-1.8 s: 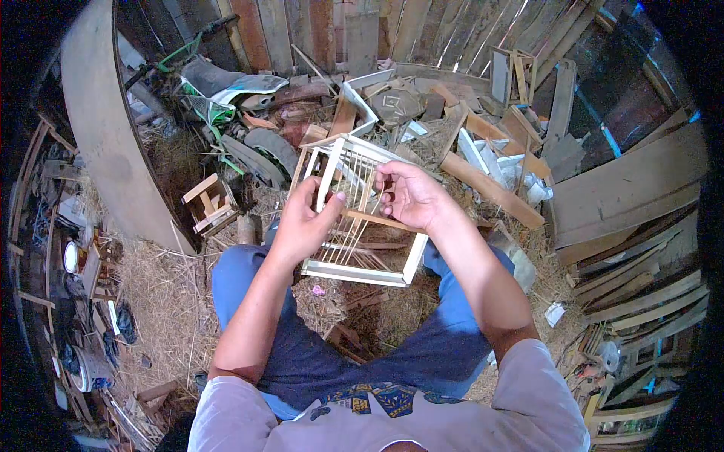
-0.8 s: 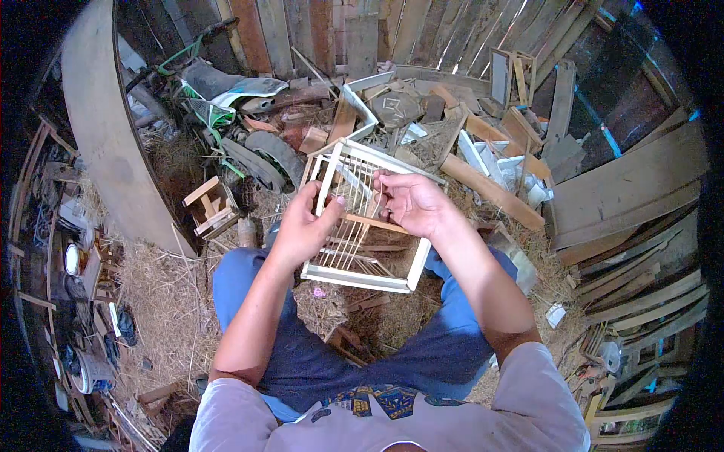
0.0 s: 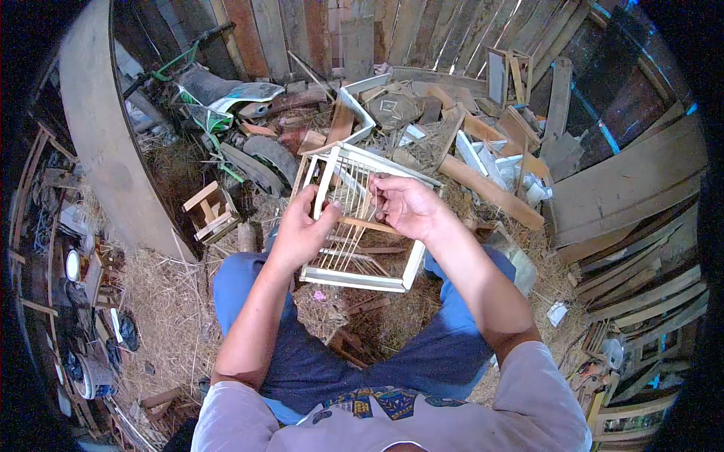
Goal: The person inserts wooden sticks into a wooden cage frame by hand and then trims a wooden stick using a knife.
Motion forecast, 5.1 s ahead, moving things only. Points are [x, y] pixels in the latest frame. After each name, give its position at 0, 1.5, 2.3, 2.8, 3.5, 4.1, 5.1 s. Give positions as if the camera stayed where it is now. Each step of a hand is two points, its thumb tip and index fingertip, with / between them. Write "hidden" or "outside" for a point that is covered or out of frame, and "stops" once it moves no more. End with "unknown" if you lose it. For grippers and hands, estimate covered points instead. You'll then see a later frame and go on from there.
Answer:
left hand: [338, 206]/[334, 198] [329, 202]/[324, 202] [328, 205]/[327, 203] [327, 206]/[325, 204] [336, 208]/[332, 203] [336, 211]/[329, 212] [338, 213]/[332, 211]
right hand: [378, 182]/[372, 180] [366, 206]/[367, 209] [362, 210]/[365, 212] [363, 211]/[364, 213] [376, 186]/[370, 189] stops

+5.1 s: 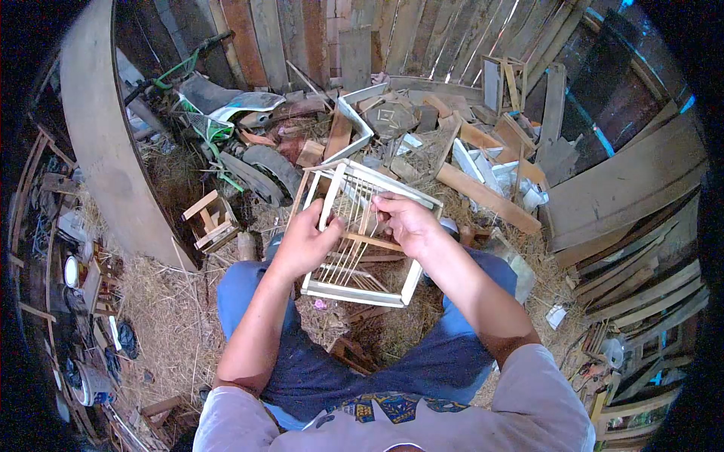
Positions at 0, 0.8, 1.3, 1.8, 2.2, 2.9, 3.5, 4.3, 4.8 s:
wooden cage frame with thin bars: [363, 232] [363, 231] [362, 228] [361, 227] [358, 231] [358, 231] [357, 232] [354, 213] [360, 215]
left hand: [341, 221]/[335, 220] [342, 222]/[339, 219] [333, 214]/[329, 220] [332, 215]/[330, 217] [330, 217]/[328, 220] [331, 217]/[329, 220] [331, 215]/[329, 219] [314, 195]/[318, 201] [317, 195]/[325, 199]
right hand: [374, 198]/[372, 200] [373, 198]/[371, 200] [372, 213]/[366, 213] [369, 215]/[364, 217] [365, 216]/[364, 222] [362, 219]/[361, 221] [362, 219]/[361, 222] [361, 216]/[354, 195] [364, 211]/[357, 192]

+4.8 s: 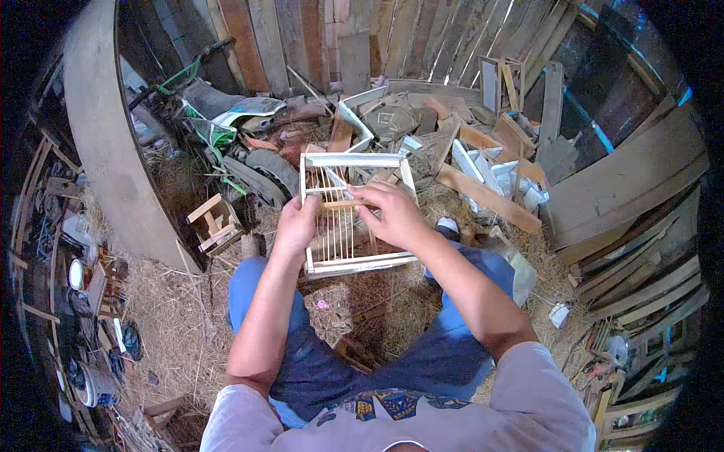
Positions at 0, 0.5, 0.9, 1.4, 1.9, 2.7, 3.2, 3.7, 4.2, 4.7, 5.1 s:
wooden cage frame with thin bars: [359, 214] [362, 213] [383, 191] [408, 160] [409, 156] [403, 161] stops
black-handled knife: hidden hidden hidden hidden hidden hidden hidden [546, 317] [546, 309] [542, 320] [539, 333]
left hand: [316, 194]/[325, 199] [325, 190]/[334, 196] [310, 167]/[323, 179] [330, 156]/[338, 169] [332, 131]/[340, 150] [333, 154]/[330, 169] [383, 200]/[385, 206] [527, 268]/[523, 272] [538, 269]/[539, 282] [536, 274]/[537, 287] [502, 256]/[514, 264]
right hand: [362, 209]/[354, 191] [371, 203]/[358, 180] [388, 174]/[377, 159] [410, 148]/[400, 137] [414, 142]/[404, 135] [410, 161]/[404, 147] [470, 146]/[471, 140] [517, 321]/[518, 321] [484, 313]/[490, 307] [481, 319]/[490, 314] [479, 338]/[484, 333]

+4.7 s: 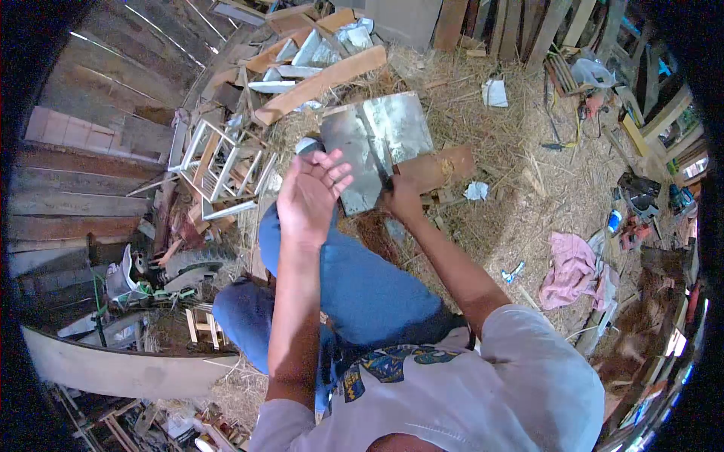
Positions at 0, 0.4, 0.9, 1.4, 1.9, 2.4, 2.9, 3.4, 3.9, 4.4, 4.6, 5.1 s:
black-handled knife: [384, 172] [389, 193] [327, 188] [139, 205] [166, 228] [150, 239] [154, 226] [153, 231] [187, 230] [193, 225] [179, 224] [155, 223]
long thin wooden stick: hidden hidden hidden hidden [250, 232] [250, 232] [252, 226] [257, 227] [262, 230] [253, 243] [219, 241] [192, 221]
left hand: [294, 159]/[323, 159] [227, 209]/[252, 191] [138, 261]/[152, 239] [168, 265]/[174, 263] [216, 251]/[223, 253] [261, 244]/[261, 246] [254, 238]/[255, 238] [260, 243]/[260, 241] [275, 258]/[275, 259] [275, 269]/[275, 272] [256, 271]/[259, 275] [238, 256]/[241, 257]
right hand: [390, 194]/[395, 180] [405, 212]/[409, 200] [376, 198]/[378, 184] [205, 148]/[213, 140] [237, 182]/[243, 177] [253, 202]/[261, 197] [250, 194]/[257, 187] [247, 194]/[255, 189] [269, 195]/[274, 191] [260, 195]/[263, 188] [231, 202]/[236, 195] [198, 225]/[202, 215]

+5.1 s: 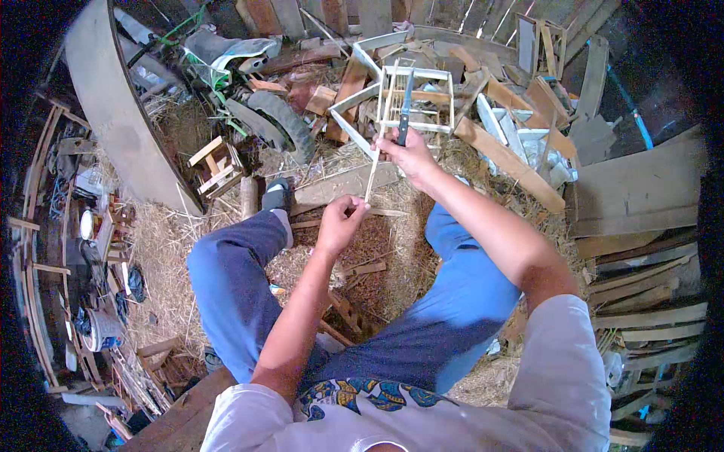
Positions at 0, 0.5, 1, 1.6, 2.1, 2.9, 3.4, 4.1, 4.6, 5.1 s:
black-handled knife: [405, 110] [399, 112] [394, 113] [394, 110] [426, 110] [441, 99] [446, 95] [412, 75] [378, 62] [387, 48]
long thin wooden stick: [381, 133] [378, 133] [373, 132] [368, 129] [399, 116] [413, 120] [412, 118] [376, 103] [356, 109] [351, 46]
left hand: [366, 205]/[362, 206] [370, 210]/[363, 211] [368, 210]/[362, 211] [370, 210]/[371, 209] [358, 182]/[357, 181] [344, 71]/[355, 83] [324, 63]/[339, 73] [323, 62]/[333, 66] [340, 113]/[341, 103] [332, 79]/[334, 82]
right hand: [377, 140]/[389, 140] [376, 143]/[385, 142] [372, 149]/[385, 142] [369, 149]/[386, 142] [394, 132]/[408, 128] [411, 113]/[424, 117] [413, 123]/[430, 120] [392, 110]/[410, 106] [368, 109]/[380, 97] [385, 72]/[391, 76]

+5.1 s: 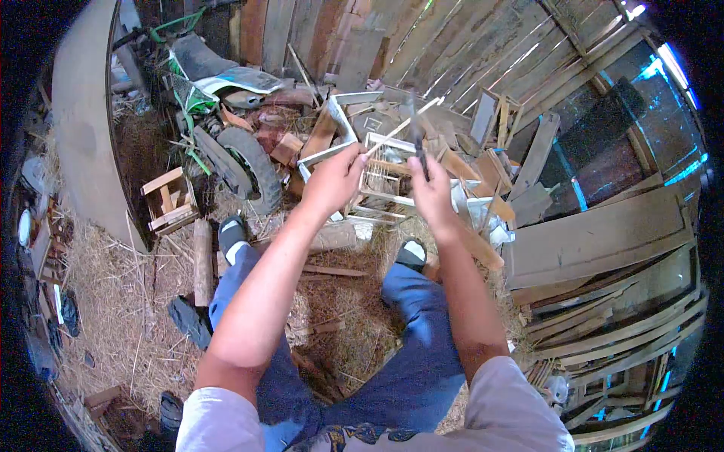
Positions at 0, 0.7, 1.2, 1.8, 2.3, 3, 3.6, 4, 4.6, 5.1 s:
black-handled knife: [416, 138] [408, 146] [399, 145] [398, 173] [392, 179] [396, 168] [402, 178] [409, 183] [396, 185] [397, 179]
long thin wooden stick: [395, 131] [398, 123] [401, 129] [414, 149] [410, 151] [414, 150] [427, 160] [432, 158] [415, 161] [407, 150]
left hand: [366, 158]/[361, 158] [373, 150]/[367, 148] [376, 154]/[370, 151] [384, 166]/[378, 177] [383, 170]/[383, 184] [383, 172]/[377, 184] [401, 180]/[393, 186] [415, 188]/[406, 196] [395, 188]/[388, 205] [381, 176]/[375, 191]
right hand: [411, 162]/[411, 164] [404, 160]/[404, 162] [398, 169]/[399, 169] [391, 176]/[388, 181] [382, 188]/[386, 200] [390, 176]/[394, 187] [392, 175]/[395, 180] [406, 173]/[411, 182] [401, 177]/[403, 185] [390, 183]/[396, 193]

